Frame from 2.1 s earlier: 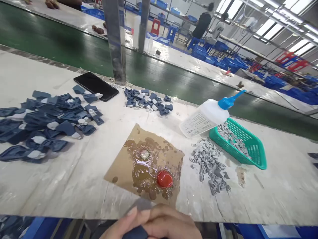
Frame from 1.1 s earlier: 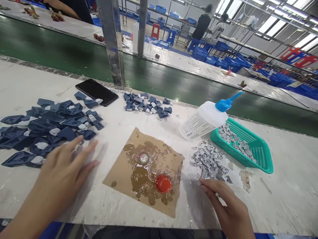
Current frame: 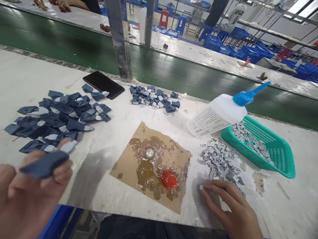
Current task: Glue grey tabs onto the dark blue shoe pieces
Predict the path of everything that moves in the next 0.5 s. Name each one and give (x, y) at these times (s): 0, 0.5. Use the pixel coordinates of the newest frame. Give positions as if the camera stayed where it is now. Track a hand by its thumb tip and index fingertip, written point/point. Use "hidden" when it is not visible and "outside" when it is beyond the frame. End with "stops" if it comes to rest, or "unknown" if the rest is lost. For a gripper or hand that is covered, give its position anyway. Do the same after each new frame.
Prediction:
dark blue shoe piece: (104, 156) (115, 214)
small grey tab: (201, 188) (170, 185)
right hand: (206, 193)/(204, 188) (176, 186)/(173, 183)

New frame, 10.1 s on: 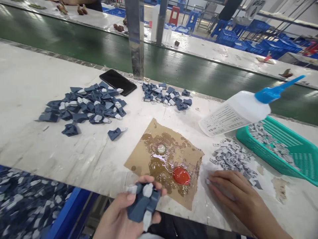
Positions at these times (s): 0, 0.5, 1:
bunch of dark blue shoe pieces: (143, 203) (129, 219) (129, 223)
small grey tab: (208, 181) (202, 184) (183, 179)
left hand: (140, 189)/(151, 179) (127, 196)/(142, 201) (121, 213)/(138, 214)
right hand: (214, 186)/(209, 182) (207, 189)/(206, 184) (190, 179)/(187, 179)

